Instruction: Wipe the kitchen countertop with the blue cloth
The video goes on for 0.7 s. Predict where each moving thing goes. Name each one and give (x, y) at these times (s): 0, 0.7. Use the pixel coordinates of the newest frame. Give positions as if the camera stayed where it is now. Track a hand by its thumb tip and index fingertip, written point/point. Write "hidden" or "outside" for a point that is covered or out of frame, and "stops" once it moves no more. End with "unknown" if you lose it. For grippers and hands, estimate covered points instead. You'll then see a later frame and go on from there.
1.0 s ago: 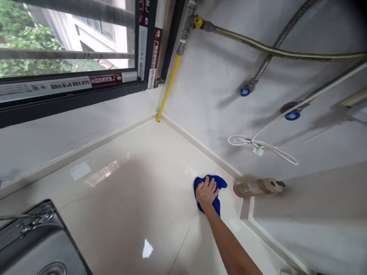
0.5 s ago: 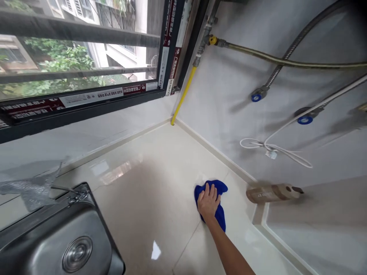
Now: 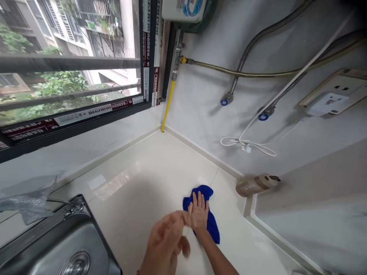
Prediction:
blue cloth: (201, 211) (206, 222)
left hand: (179, 218)/(183, 225) (187, 202)/(193, 203)
right hand: (191, 205)/(194, 194) (194, 222)/(195, 207)

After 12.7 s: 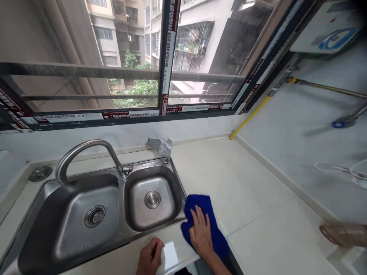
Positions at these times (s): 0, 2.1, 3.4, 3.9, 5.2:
blue cloth: (204, 227) outside (189, 230) (228, 206) (202, 190)
left hand: (161, 242)/(163, 250) outside (192, 239)/(196, 222) (231, 210)/(241, 199) (205, 190)/(205, 181)

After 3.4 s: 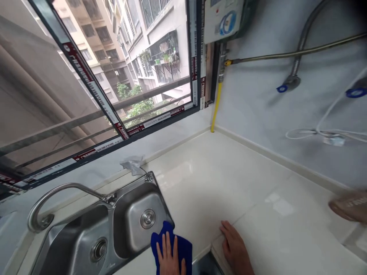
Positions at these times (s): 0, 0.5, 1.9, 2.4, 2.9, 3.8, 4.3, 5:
blue cloth: (171, 251) (207, 213) (183, 202) (187, 201) (208, 201) (270, 204) (280, 194) (286, 183)
left hand: (178, 260)/(176, 239) (212, 216)/(219, 202) (184, 200)/(185, 190) (190, 203)/(188, 193) (213, 201)/(211, 190) (283, 209)/(285, 196) (294, 200)/(299, 190) (301, 188)/(305, 179)
right hand: (226, 242)/(218, 228) (236, 244)/(226, 228) unknown

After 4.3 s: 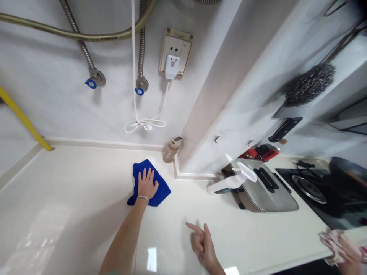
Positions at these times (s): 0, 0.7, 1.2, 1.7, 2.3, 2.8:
blue cloth: (149, 183) (147, 171) (146, 168) (146, 178) (178, 227) (180, 230)
left hand: (155, 181)/(154, 171) (154, 168)/(152, 160) (153, 164)/(151, 156) (153, 176)/(153, 166) (183, 227)/(189, 212) (185, 227)/(192, 213)
right hand: (204, 224)/(187, 227) (204, 221)/(190, 220) (205, 221)/(190, 222) (202, 222)/(188, 223) (217, 232)/(201, 231) (232, 236)/(212, 233)

